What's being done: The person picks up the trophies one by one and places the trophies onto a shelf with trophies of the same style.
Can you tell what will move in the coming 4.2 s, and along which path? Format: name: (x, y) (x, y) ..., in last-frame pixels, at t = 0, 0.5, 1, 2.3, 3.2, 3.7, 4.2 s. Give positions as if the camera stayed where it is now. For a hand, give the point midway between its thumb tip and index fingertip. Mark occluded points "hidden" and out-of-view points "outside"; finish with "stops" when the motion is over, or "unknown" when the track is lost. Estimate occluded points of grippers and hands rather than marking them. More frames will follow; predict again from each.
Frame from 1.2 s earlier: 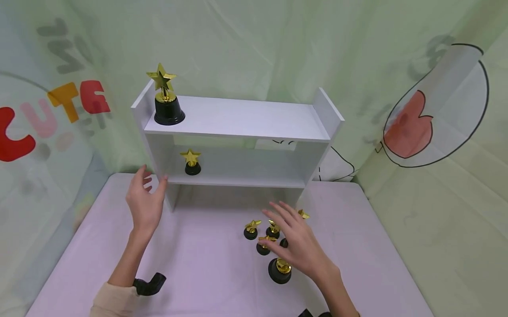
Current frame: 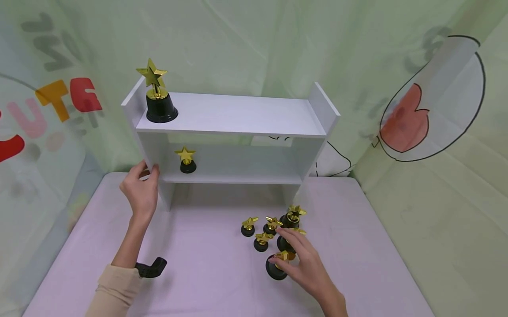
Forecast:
large gold star trophy: (279, 264) (279, 264) (279, 263) (275, 261) (246, 219) (235, 184) (228, 145)
right hand: (285, 246) (287, 253) (287, 259) (283, 259) (258, 221) (246, 186) (241, 151)

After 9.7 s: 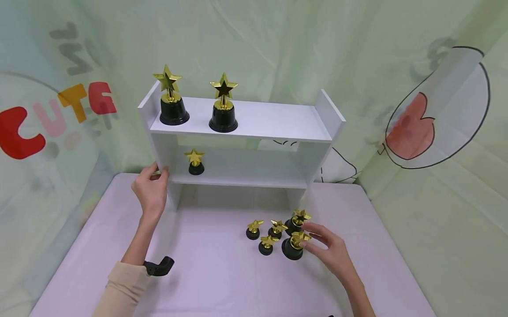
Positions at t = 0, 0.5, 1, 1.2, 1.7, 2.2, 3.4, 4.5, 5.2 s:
large gold star trophy: (295, 245) (295, 244) (296, 245) (295, 245) (297, 245) (298, 244) (293, 201) (280, 142) (273, 114)
right hand: (313, 233) (308, 241) (306, 245) (306, 245) (308, 245) (309, 242) (305, 203) (292, 147) (286, 120)

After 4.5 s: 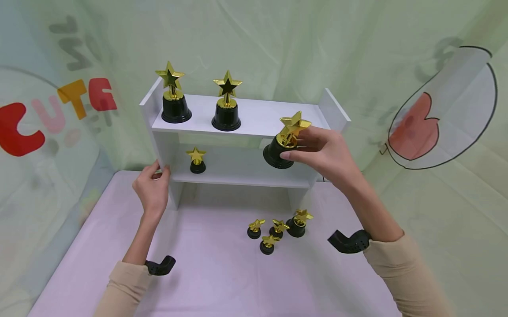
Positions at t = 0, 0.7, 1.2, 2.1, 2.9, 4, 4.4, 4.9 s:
large gold star trophy: (285, 142) (278, 114) (272, 108) (267, 108) stops
right hand: (296, 147) (291, 119) (283, 114) (283, 109) (297, 114) (322, 162) (322, 192) (328, 206)

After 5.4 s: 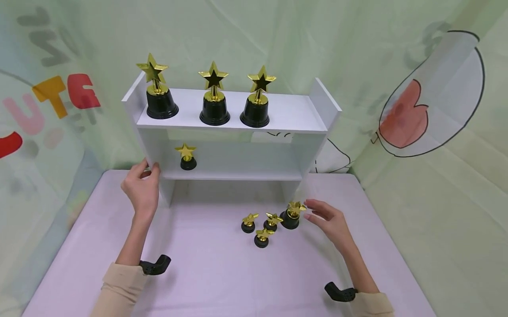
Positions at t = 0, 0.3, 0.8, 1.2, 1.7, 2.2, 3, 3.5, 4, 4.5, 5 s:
large gold star trophy: (293, 215) (293, 215) (293, 215) (293, 215) (295, 217) (297, 213) (300, 189) (302, 163) (306, 125) (301, 107) (300, 103)
right hand: (317, 207) (312, 211) (303, 215) (304, 215) (307, 217) (309, 214) (313, 191) (313, 165) (317, 127) (312, 107) (307, 104)

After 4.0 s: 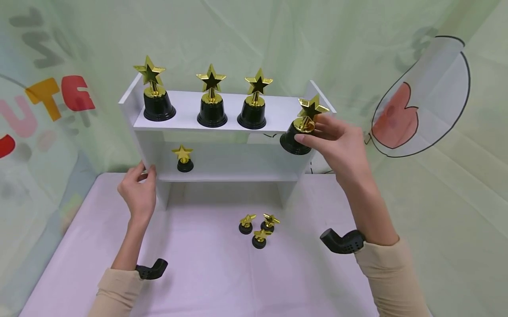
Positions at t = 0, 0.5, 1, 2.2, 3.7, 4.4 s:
large gold star trophy: (302, 127) (297, 109) (295, 105) stops
right hand: (313, 128) (308, 109) (303, 106) (308, 135) (286, 214) (281, 220)

